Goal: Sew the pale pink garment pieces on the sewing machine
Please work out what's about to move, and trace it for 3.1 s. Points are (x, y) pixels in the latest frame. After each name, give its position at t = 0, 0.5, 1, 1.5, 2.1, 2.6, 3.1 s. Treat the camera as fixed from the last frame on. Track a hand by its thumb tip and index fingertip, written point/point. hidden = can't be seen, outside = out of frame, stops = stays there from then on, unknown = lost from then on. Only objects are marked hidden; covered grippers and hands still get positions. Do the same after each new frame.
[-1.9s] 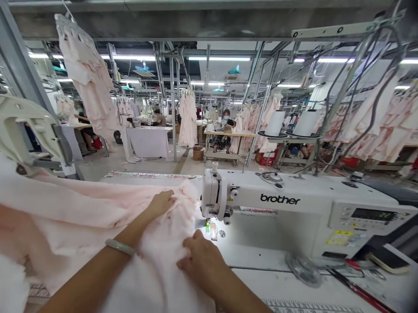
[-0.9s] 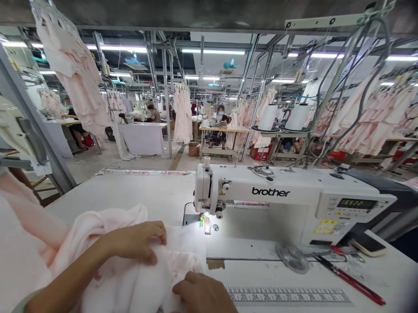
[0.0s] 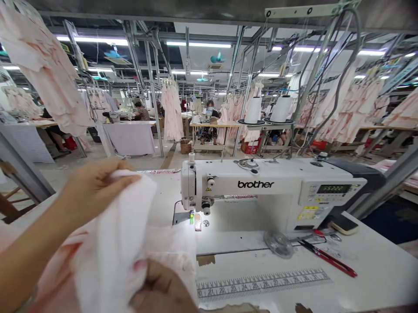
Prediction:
pale pink garment: (108, 252) (142, 256) (147, 244) (144, 235) (138, 233) (137, 235) (137, 237)
left hand: (143, 182)/(139, 182) (179, 221)/(180, 223) unknown
right hand: (133, 290)/(131, 272) (199, 261)/(186, 249) (195, 248)/(188, 239) (194, 248)/(187, 242) (194, 250)/(194, 251) (194, 248)/(192, 240) (195, 247)/(197, 242)

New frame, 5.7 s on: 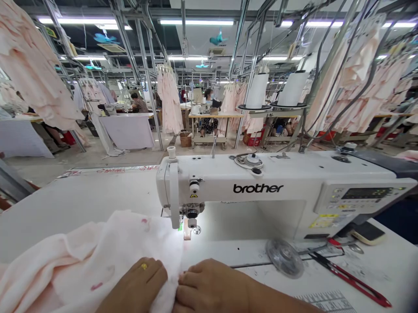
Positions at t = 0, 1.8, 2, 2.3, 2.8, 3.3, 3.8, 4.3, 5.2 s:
pale pink garment: (101, 259) (99, 252) (97, 247) (103, 250) (108, 244) (107, 246) (109, 244) (110, 244) (114, 243)
left hand: (151, 294)/(160, 295) (162, 279)/(163, 284) (149, 251)/(146, 259) (154, 281)/(179, 257) (161, 238)/(162, 246) (156, 259)/(166, 253) (153, 271)/(173, 268) (159, 268)/(179, 260) (158, 251)/(166, 251)
right hand: (175, 307)/(181, 306) (175, 289)/(182, 291) (178, 286)/(184, 290) (178, 282)/(178, 285) (182, 259)/(179, 247) (182, 275)/(177, 264) (176, 291)/(180, 290) (186, 280)/(187, 279) (186, 253)/(181, 247)

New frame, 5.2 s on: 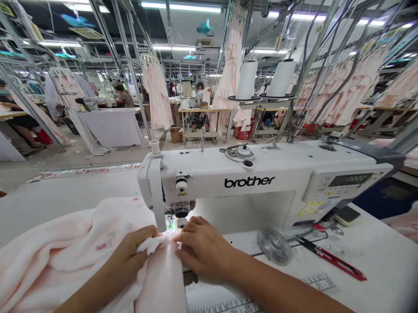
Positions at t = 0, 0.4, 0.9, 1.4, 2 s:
left hand: (148, 254)/(156, 253) (149, 260)/(165, 254) (159, 261)/(172, 259) (157, 252)/(166, 256) (146, 279)/(175, 256)
right hand: (178, 253)/(172, 247) (177, 254)/(177, 251) (180, 261)/(184, 262) (180, 261)/(172, 257) (182, 251)/(177, 247)

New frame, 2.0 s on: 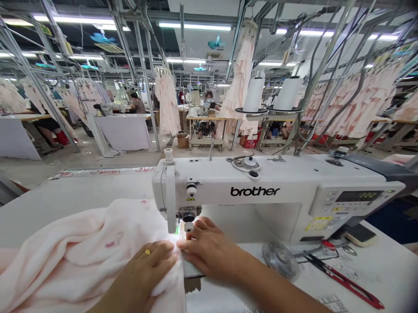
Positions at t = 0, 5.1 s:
left hand: (150, 281)/(179, 260) (158, 259)/(177, 246)
right hand: (186, 256)/(182, 251) outside

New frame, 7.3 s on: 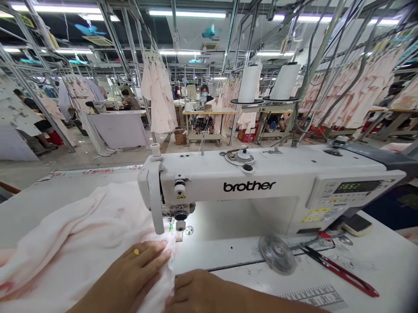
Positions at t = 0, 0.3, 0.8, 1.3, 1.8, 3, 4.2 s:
pale pink garment: (95, 243) (86, 245) (87, 243) (88, 243) (86, 244) (87, 240) (84, 247)
left hand: (154, 266)/(172, 255) (156, 252)/(175, 243) (152, 247)/(154, 246) (135, 254)/(134, 260) (157, 265)/(175, 247) (154, 237)/(162, 238) (156, 243)/(153, 261)
right hand: outside (163, 310)/(169, 310) (162, 301)/(172, 299) (164, 301)/(176, 301) (166, 300)/(173, 297) (170, 259)/(171, 265) (180, 268)/(179, 266)

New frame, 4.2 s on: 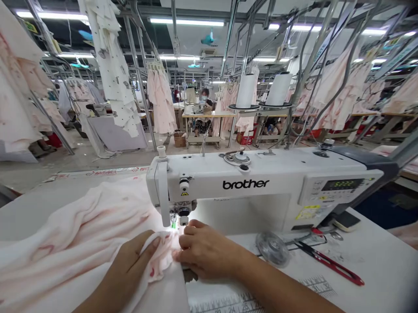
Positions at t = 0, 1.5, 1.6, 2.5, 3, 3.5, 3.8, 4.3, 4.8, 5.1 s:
left hand: (161, 238)/(157, 256) (157, 260)/(173, 251) (157, 265)/(177, 254) (160, 249)/(177, 241) (158, 239)/(156, 251) (162, 256)/(173, 256) (162, 248)/(170, 251) (167, 245)/(173, 244) (162, 249)/(177, 249) (161, 251)/(177, 250)
right hand: (183, 263)/(182, 260) (182, 265)/(185, 263) (183, 264)/(190, 265) (180, 249)/(179, 242) (179, 250)/(173, 244) (178, 251)/(181, 250) (178, 250)/(182, 250) (177, 251)/(184, 250) (179, 250)/(184, 250) (179, 250)/(180, 248)

